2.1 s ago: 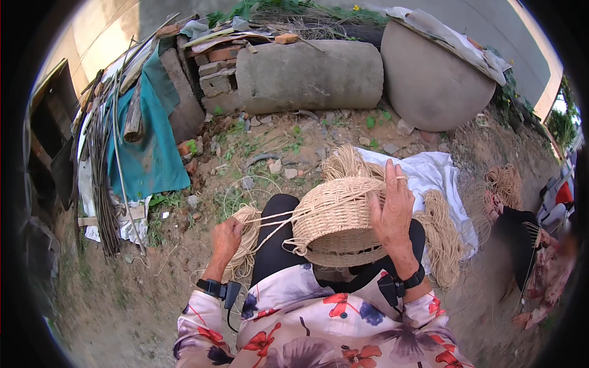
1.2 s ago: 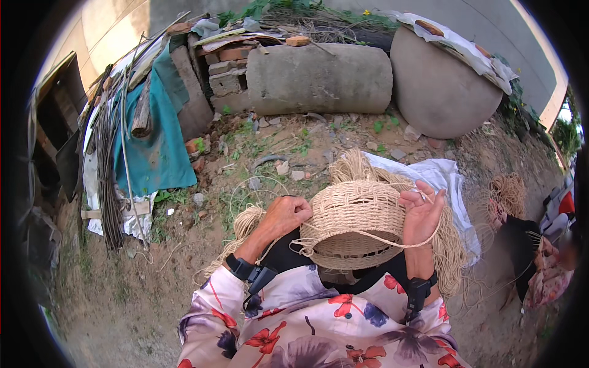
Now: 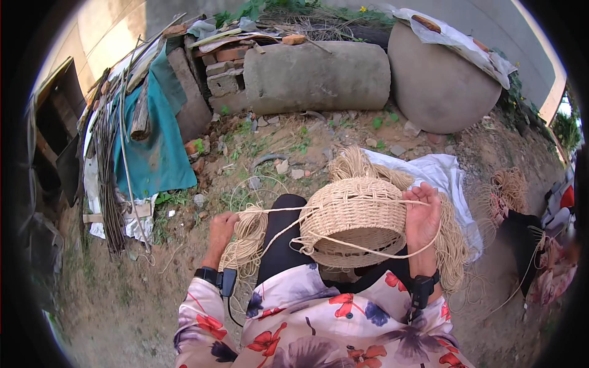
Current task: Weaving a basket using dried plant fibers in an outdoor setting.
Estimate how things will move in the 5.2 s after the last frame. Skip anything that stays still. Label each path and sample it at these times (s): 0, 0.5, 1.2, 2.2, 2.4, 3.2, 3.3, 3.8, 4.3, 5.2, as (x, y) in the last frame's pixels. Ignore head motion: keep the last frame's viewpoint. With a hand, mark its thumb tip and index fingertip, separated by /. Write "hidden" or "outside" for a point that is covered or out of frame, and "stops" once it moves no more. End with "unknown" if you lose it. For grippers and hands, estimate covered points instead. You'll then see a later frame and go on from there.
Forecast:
long plant fiber strand: (294, 209) (283, 227) (345, 202) (287, 203) (269, 205) (337, 208) (337, 207) (336, 238) (361, 239) (337, 215)
left hand: (235, 218)/(236, 220) (185, 269)/(180, 262) (294, 209)/(291, 212) (253, 205)/(251, 209) (224, 215)/(222, 220) (304, 218)/(304, 220) (302, 218)/(302, 222) (297, 243)/(295, 241) (317, 250)/(322, 237) (323, 218)/(319, 219)
right hand: (436, 193)/(423, 186) (423, 193)/(418, 188) (423, 194)/(418, 191) (421, 195)/(416, 192) (420, 193)/(415, 191) (376, 203)/(372, 192) (371, 209)/(368, 195) (361, 227)/(364, 201) (399, 223)/(396, 220) (348, 236)/(339, 235)

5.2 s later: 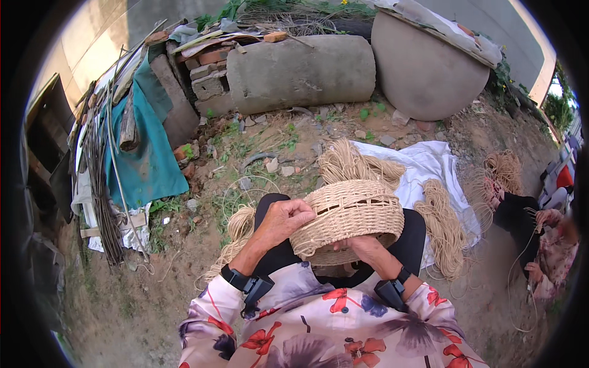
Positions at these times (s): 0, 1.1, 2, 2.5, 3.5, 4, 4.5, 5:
long plant fiber strand: (327, 211) (328, 210) (309, 215) (316, 217) (304, 224) (295, 226) (291, 247) (294, 251)
left hand: (312, 215)/(309, 216) (317, 213)/(316, 209) (302, 206)/(299, 210) (306, 220)/(306, 218) (295, 221)/(295, 217) (290, 224)/(290, 222) (306, 220)/(298, 214) (294, 231)/(294, 231)
right hand: (340, 231)/(331, 230) (336, 229)/(334, 211) (331, 230)/(329, 221) (331, 227)/(326, 217) (326, 230)/(320, 219) (323, 228)/(316, 220) (333, 227)/(323, 219) (327, 240)/(322, 229)

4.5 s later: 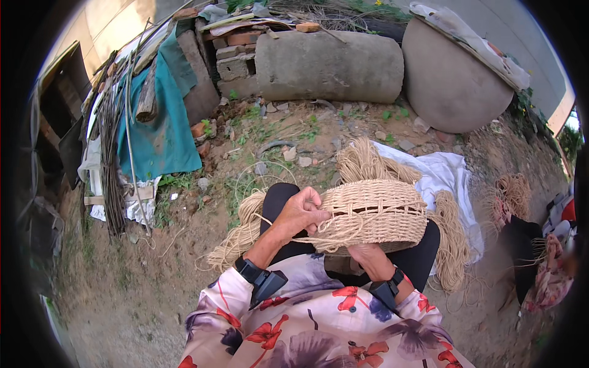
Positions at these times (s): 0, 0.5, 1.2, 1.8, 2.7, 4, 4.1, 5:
long plant fiber strand: (308, 239) (310, 244) (320, 231) (329, 228) (432, 207) (356, 180) (338, 184) (285, 180)
left hand: (328, 214)/(319, 207) (312, 224)/(312, 223) (323, 216)/(322, 214) (333, 190)/(332, 191) (340, 169)/(337, 158) (348, 189)/(340, 184) (323, 184)/(315, 182) (246, 180)/(242, 181)
right hand: (352, 225)/(342, 215) (343, 237)/(339, 225) (347, 220)/(340, 210) (374, 216)/(366, 203) (472, 230)/(469, 232) (413, 212)/(392, 201) (414, 213)/(392, 201) (413, 215)/(392, 208)

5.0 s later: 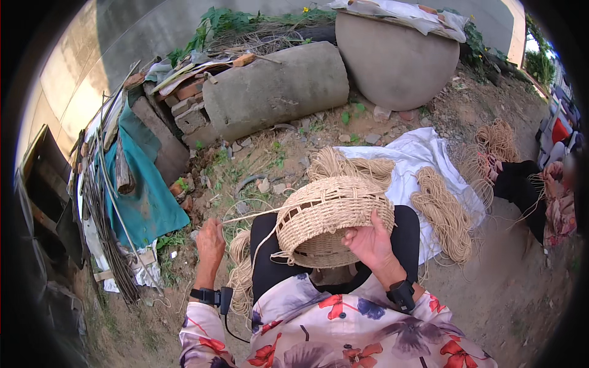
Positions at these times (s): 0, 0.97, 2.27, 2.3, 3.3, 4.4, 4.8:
woven straw basket: (335, 222) (335, 221) (335, 219) (336, 219) (349, 219) (342, 220) (341, 221)
long plant fiber strand: (253, 215) (240, 234) (392, 240) (399, 241) (321, 216) (307, 209) (311, 207)
left hand: (219, 225)/(217, 227) (196, 258)/(194, 261) (311, 226)/(309, 222) (300, 215)/(298, 212) (323, 219)/(321, 209) (299, 212)/(304, 201) (311, 199)/(296, 206)
right hand: (377, 209)/(352, 210) (377, 207)/(354, 210) (337, 226)/(331, 223) (336, 225)/(329, 222) (358, 222)/(334, 212) (381, 216)/(371, 209) (384, 215)/(372, 209)

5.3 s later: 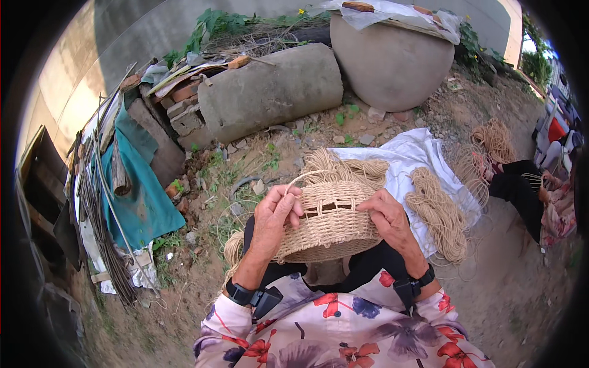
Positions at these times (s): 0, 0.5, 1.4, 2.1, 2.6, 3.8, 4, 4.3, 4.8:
long plant fiber strand: (305, 175) (292, 201) (306, 209) (293, 215) (296, 211) (296, 211) (282, 226) (288, 225) (280, 230)
left hand: (288, 195)/(297, 193) (290, 208)/(291, 208) (300, 214)/(294, 212) (287, 224)/(285, 219) (286, 222)/(287, 216) (278, 213)/(278, 216) (275, 224)/(274, 225) (284, 219)/(278, 223) (273, 231)/(275, 228)
right hand: (373, 212)/(362, 208) (334, 269)/(329, 268) (335, 219)/(323, 215) (320, 222)/(310, 215) (330, 219)/(315, 211) (315, 222)/(304, 214) (313, 223)/(305, 216) (314, 232)/(307, 221) (323, 231)/(313, 226)

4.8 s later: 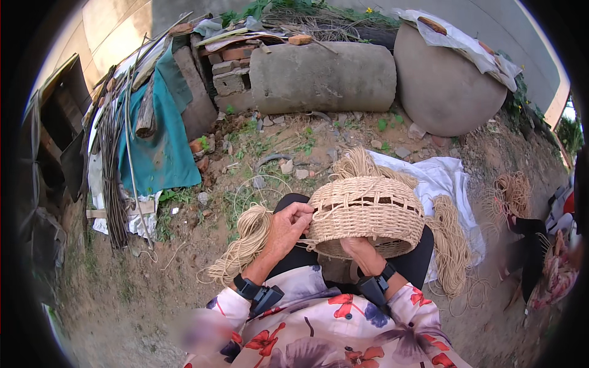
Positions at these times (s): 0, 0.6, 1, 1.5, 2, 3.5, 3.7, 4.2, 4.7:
long plant fiber strand: (316, 215) (322, 216) (316, 216) (306, 213) (299, 230) (310, 225) (311, 223) stops
right hand: (350, 227)/(342, 220) (338, 216)/(328, 212) (348, 227)/(336, 215) (349, 223)/(336, 218) (331, 230)/(331, 223) (335, 231)/(331, 221) (335, 234)/(332, 223) (335, 230)/(331, 220) (341, 231)/(332, 221)

